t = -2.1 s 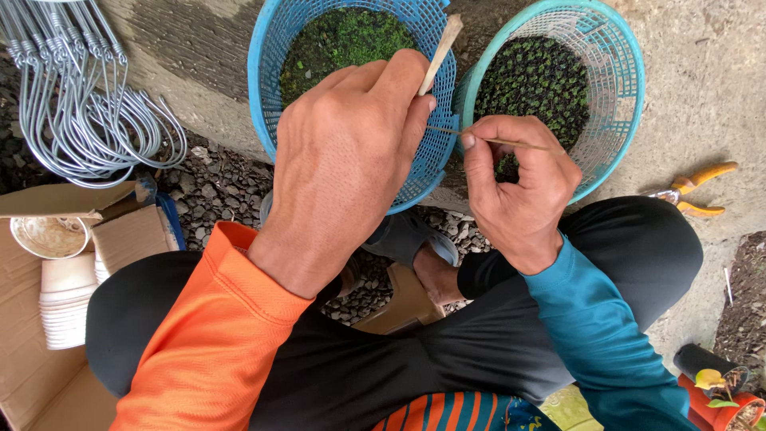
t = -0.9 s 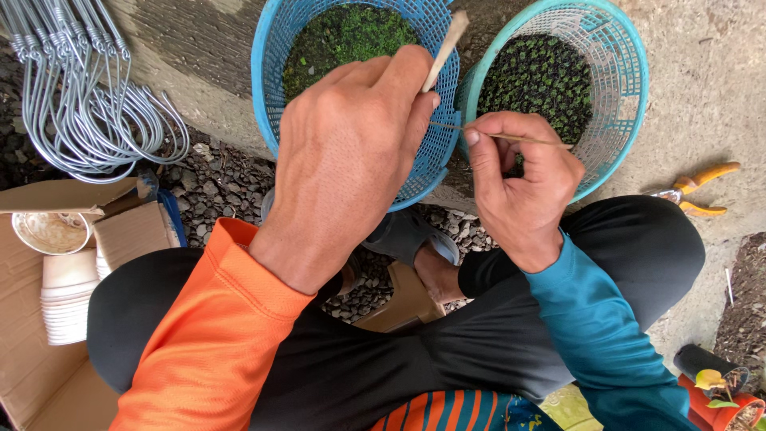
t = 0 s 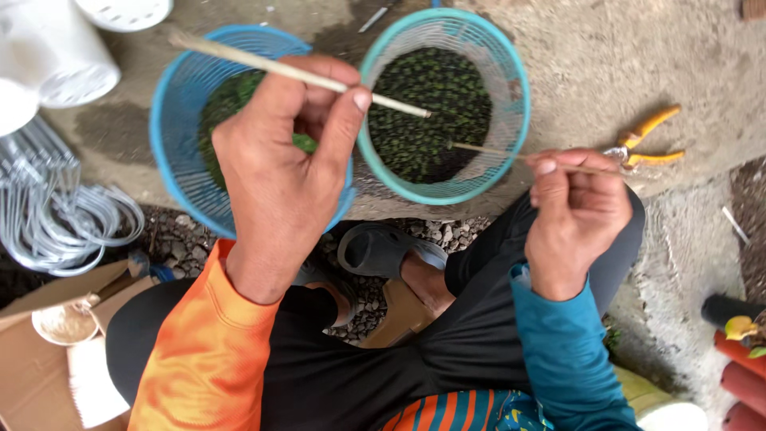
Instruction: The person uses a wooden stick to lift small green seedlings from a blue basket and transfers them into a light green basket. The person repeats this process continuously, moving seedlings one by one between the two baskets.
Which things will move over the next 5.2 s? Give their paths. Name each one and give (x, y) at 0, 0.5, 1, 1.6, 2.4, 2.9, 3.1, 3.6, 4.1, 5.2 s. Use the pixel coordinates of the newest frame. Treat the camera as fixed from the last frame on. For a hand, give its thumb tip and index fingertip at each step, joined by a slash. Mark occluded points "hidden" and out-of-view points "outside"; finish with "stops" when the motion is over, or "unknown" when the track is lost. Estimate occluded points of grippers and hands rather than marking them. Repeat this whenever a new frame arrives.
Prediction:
thick pale wooden stick: (302, 75) (425, 100) (422, 108) (432, 116) (433, 119) (430, 121) (432, 119) (325, 62) (103, 181) (160, 174)
thin brown wooden stick: (541, 159) (542, 174) (527, 174) (525, 177) (526, 177) (524, 178) (522, 178) (596, 171) (394, 129) (311, 162)
left hand: (362, 83)/(354, 71) (455, 113)/(451, 102) (454, 123)/(451, 105) (457, 137)/(455, 122) (454, 139)/(453, 119) (453, 140)/(452, 120) (457, 136)/(457, 116) (397, 84)/(392, 81) (165, 174)/(153, 170) (195, 183)/(170, 177)
right hand: (548, 159)/(563, 157) (526, 169)/(539, 162) (511, 171)/(525, 162) (510, 174)/(519, 170) (509, 174)/(520, 171) (508, 174)/(520, 171) (506, 174)/(518, 169) (588, 162)/(604, 169) (388, 126)/(395, 115) (287, 161)/(285, 162)

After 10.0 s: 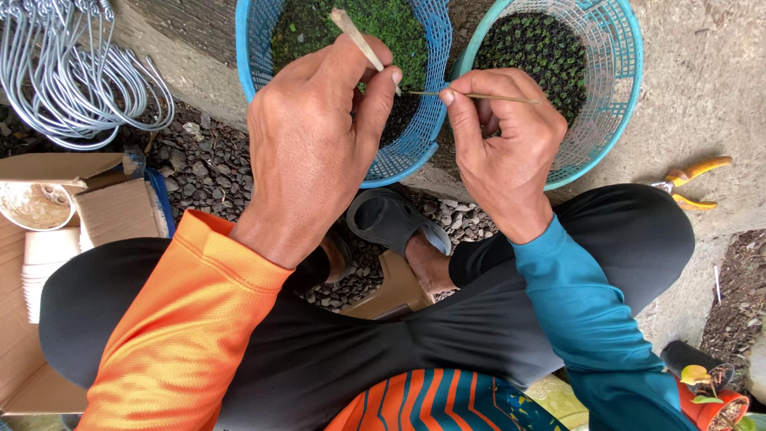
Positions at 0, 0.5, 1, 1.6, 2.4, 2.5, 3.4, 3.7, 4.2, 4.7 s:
thick pale wooden stick: (366, 50) (369, 51) (371, 49) outside (577, 83) (575, 90) (568, 100) (567, 109) stops
thin brown wooden stick: (474, 96) (478, 94) (476, 92) (551, 82) (645, 167) (632, 164) (611, 156) stops
left hand: (387, 76)/(374, 64) (390, 77)/(377, 65) (389, 76)/(379, 65) (381, 3)/outside (604, 107)/(601, 93) (599, 112)/(595, 99) (588, 120)/(592, 104) (585, 128)/(588, 114) stops
right hand: (449, 88)/(455, 87) (450, 86)/(459, 82) (447, 83)/(455, 79) (561, 73)/(569, 79) (631, 160)/(637, 158) (613, 159)/(621, 155) (593, 152)/(598, 147) stops

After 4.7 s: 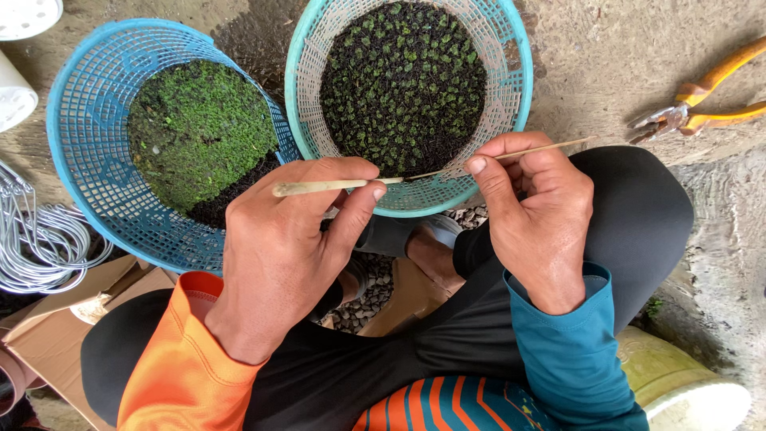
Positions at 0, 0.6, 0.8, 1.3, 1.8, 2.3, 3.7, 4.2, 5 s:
thick pale wooden stick: (335, 184) (329, 181) (334, 183) (336, 181) (157, 186) outside (64, 236) stops
thin brown wooden stick: (498, 157) (494, 155) (495, 156) (493, 159) (540, 138) (401, 146) (198, 194) (200, 193) (215, 178)
left hand: (377, 187)/(367, 171) (371, 185)/(361, 173) (374, 188)/(364, 173) (374, 187)/(364, 172) (270, 161)/(258, 164) outside (93, 230)/(71, 230) (95, 232)/(73, 232) (92, 226)/(70, 227)
right hand: (473, 157)/(482, 151) (468, 157)/(477, 151) (469, 157)/(478, 151) (467, 160)/(475, 154) (541, 133)/(545, 136) (375, 148)/(383, 141) (189, 188)/(179, 190) (188, 187)/(181, 190) (201, 179)/(202, 177)

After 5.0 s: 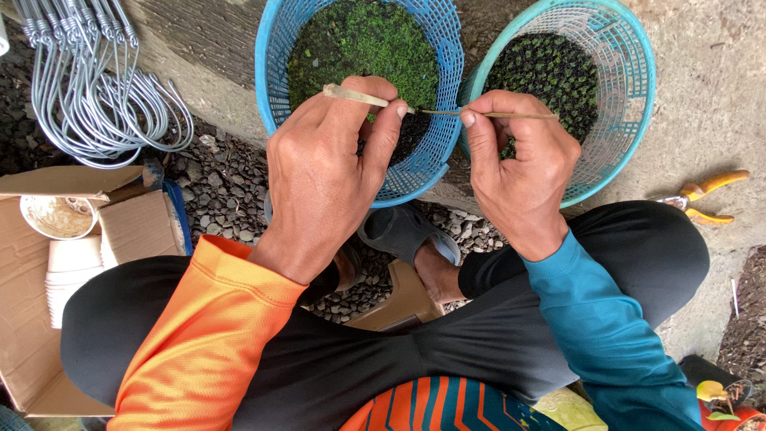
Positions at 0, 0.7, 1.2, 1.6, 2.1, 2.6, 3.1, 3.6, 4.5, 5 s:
thick pale wooden stick: (365, 98) (313, 90) (390, 63) (561, 120) (570, 127) (570, 122) (574, 126) (573, 134) (578, 141) (579, 142)
thin brown wooden stick: (491, 114) (517, 97) (651, 125) (650, 180) (640, 177) (653, 179) (641, 180) (635, 178) (652, 180) (646, 180)
left hand: (399, 104)/(388, 96) (369, 87)/(354, 94) (469, 56)/(461, 58) (595, 134)/(598, 121) (595, 147)/(595, 132) (592, 142)/(591, 129) (597, 146)/(600, 130) (597, 155)/(599, 139) (595, 162)/(593, 151) (598, 163)/(599, 149)
right hand: (468, 110)/(477, 108) (494, 96)/(503, 96) (639, 121)/(648, 125) (640, 177)/(646, 174) (623, 176)/(629, 170) (636, 176)/(643, 171) (621, 177)/(630, 173) (615, 175)/(623, 172) (635, 174)/(641, 171) (628, 175)/(634, 172)

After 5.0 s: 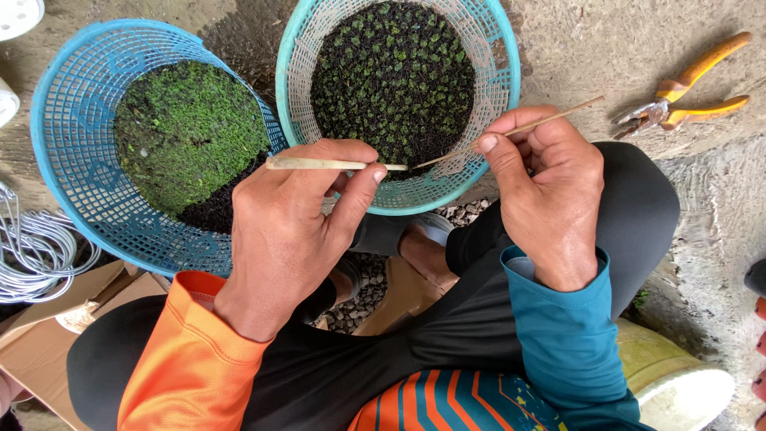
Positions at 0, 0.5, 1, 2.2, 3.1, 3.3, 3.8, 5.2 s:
thick pale wooden stick: (335, 164) (333, 166) (231, 169) (12, 267) (47, 250) (46, 250) (44, 250) (53, 251)
thin brown wooden stick: (509, 133) (503, 133) (552, 109) (193, 202) (187, 204) (185, 204) (189, 206) (189, 211)
left hand: (377, 172)/(364, 160) (374, 172)/(361, 163) (313, 156)/(302, 145) (53, 259)/(32, 257) (81, 248)/(49, 251) (81, 245)/(50, 251) (75, 242)/(51, 249) (84, 243)/(60, 247)
right hand: (485, 135)/(490, 128) (481, 134)/(486, 127) (534, 101)/(542, 105) (179, 197)/(171, 199) (179, 196)/(167, 203) (177, 197)/(169, 205) (178, 201)/(166, 203) (177, 204)/(169, 209)

